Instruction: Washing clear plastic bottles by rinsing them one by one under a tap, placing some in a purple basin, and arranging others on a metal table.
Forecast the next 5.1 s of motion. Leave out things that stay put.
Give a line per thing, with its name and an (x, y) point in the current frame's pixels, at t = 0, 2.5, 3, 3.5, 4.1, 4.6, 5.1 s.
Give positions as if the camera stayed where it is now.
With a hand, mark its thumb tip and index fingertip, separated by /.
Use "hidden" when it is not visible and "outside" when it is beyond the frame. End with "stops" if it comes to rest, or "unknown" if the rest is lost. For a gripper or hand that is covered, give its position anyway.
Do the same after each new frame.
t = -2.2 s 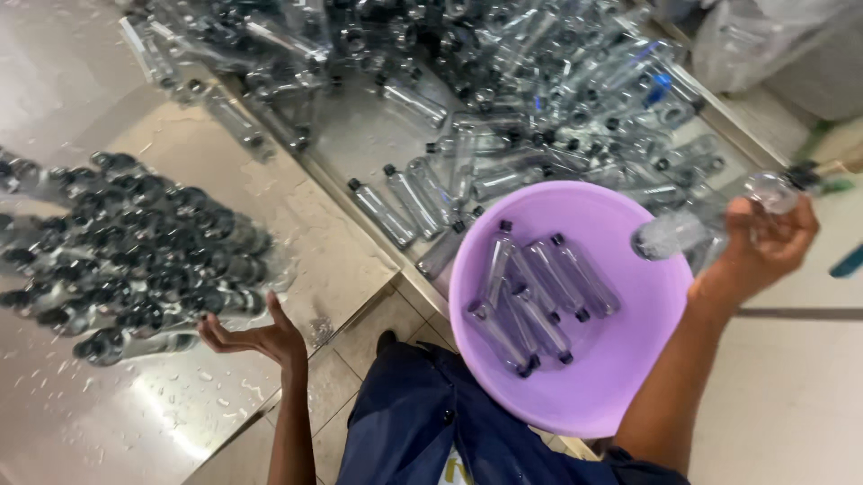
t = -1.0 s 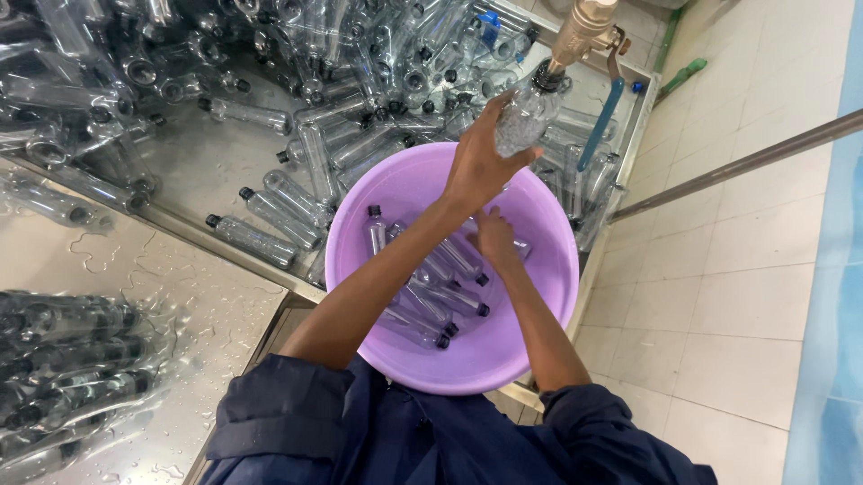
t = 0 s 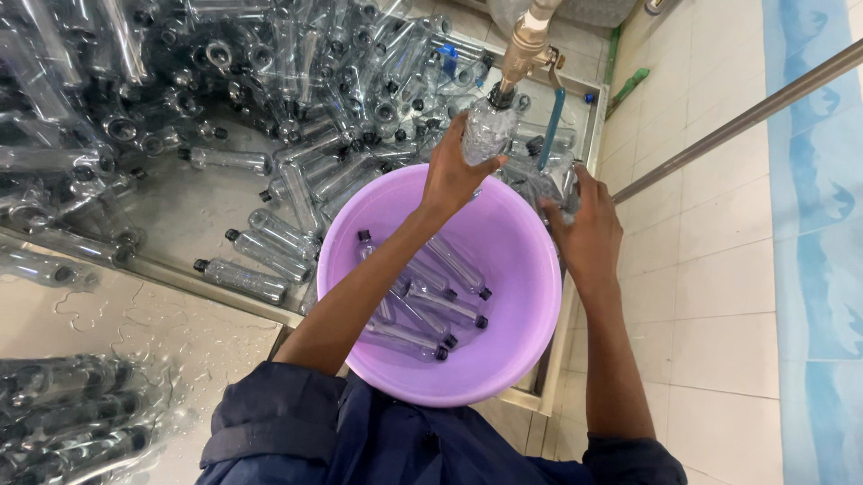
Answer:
clear plastic bottle with black neck: (487, 135) outside outside outside hidden hidden hidden
clear plastic bottle with black neck: (562, 189) hidden (506, 165) (502, 167) (490, 160) (498, 152) (490, 150)
left hand: (504, 167)/(474, 120) (117, 481)/outside (131, 433)/outside (117, 432)/outside (159, 413)/outside (511, 195)/(479, 136) (503, 188)/(472, 144)

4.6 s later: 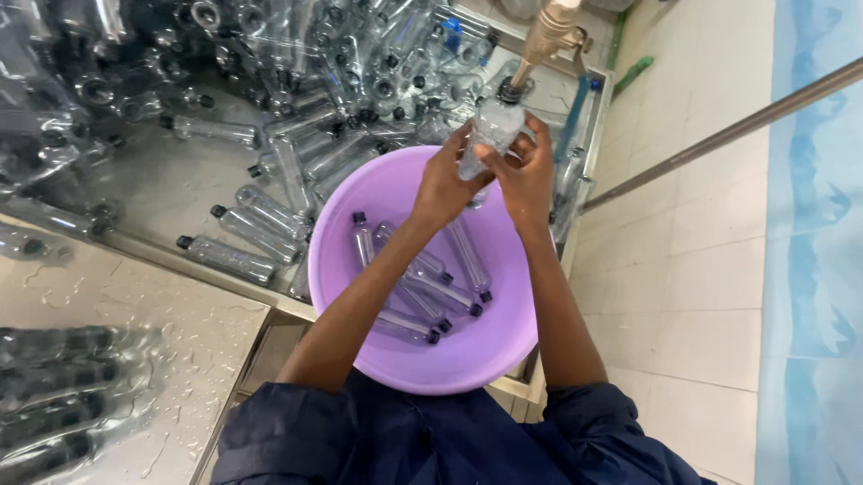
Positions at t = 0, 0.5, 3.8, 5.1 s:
clear plastic bottle with black neck: (444, 291) (431, 292) (487, 150) (475, 124)
clear plastic bottle with black neck: (468, 259) (468, 259) (468, 259) (475, 276)
right hand: (483, 155)/(523, 128) (454, 323)/(449, 288) (487, 128)/(518, 85) (455, 291)/(449, 283)

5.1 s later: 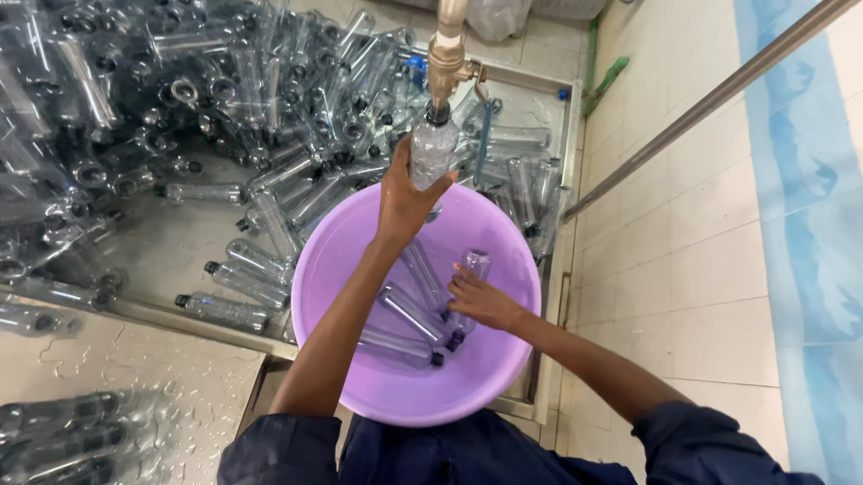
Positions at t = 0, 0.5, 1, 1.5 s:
clear plastic bottle with black neck: (431, 155) (432, 152) (434, 150) (422, 170)
clear plastic bottle with black neck: (467, 296) (524, 193) (504, 189) (507, 185)
left hand: (457, 181)/(419, 138) (451, 181)/(419, 137) (448, 185)/(418, 144) (439, 202)/(409, 162)
right hand: (447, 314)/(441, 307) (507, 232)/(531, 194) (474, 209)/(512, 170) (469, 206)/(505, 168)

